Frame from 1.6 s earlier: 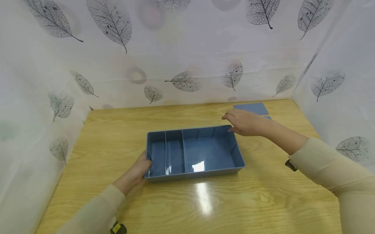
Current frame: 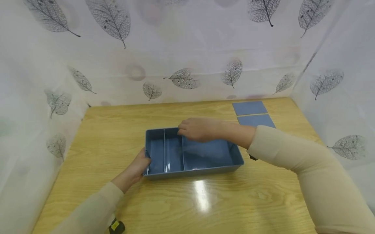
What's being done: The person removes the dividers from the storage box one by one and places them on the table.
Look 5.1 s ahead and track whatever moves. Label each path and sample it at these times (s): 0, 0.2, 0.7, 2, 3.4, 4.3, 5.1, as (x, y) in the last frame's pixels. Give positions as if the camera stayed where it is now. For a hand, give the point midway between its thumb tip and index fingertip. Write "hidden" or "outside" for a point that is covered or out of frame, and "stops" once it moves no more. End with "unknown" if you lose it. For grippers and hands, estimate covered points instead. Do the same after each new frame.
blue plastic divider: (183, 151) (183, 151) (183, 151) (182, 150) (185, 140) (197, 138) (221, 130)
right hand: (184, 136) (181, 139) (178, 147) (182, 150) (185, 138) (204, 140) (230, 130)

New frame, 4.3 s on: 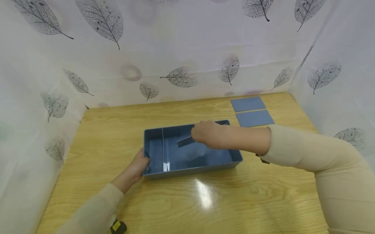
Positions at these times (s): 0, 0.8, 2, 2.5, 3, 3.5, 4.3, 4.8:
blue plastic divider: (195, 137) (219, 129) (259, 127) (266, 128) (268, 130) (267, 132) (263, 135) (263, 135)
right hand: (202, 139) (228, 128) (267, 127) (274, 128) (271, 131) (271, 136) (266, 139) (267, 136)

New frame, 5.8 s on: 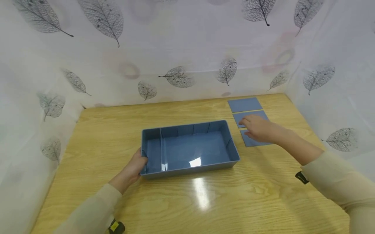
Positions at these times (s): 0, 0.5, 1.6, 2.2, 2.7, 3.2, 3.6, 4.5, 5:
right hand: (243, 128) (227, 129) (188, 134) (169, 137) (160, 144) (158, 150) stops

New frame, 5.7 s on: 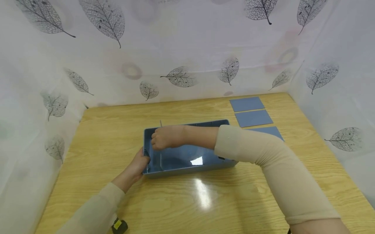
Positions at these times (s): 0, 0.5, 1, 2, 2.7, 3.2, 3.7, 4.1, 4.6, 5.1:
blue plastic divider: (161, 144) (164, 142) (174, 141) (195, 141) (221, 138) (242, 140) (261, 143) (269, 145) (272, 149) hidden
right hand: (159, 147) (162, 143) (175, 141) (202, 139) (231, 137) (252, 141) (269, 143) (276, 146) (276, 151) unknown

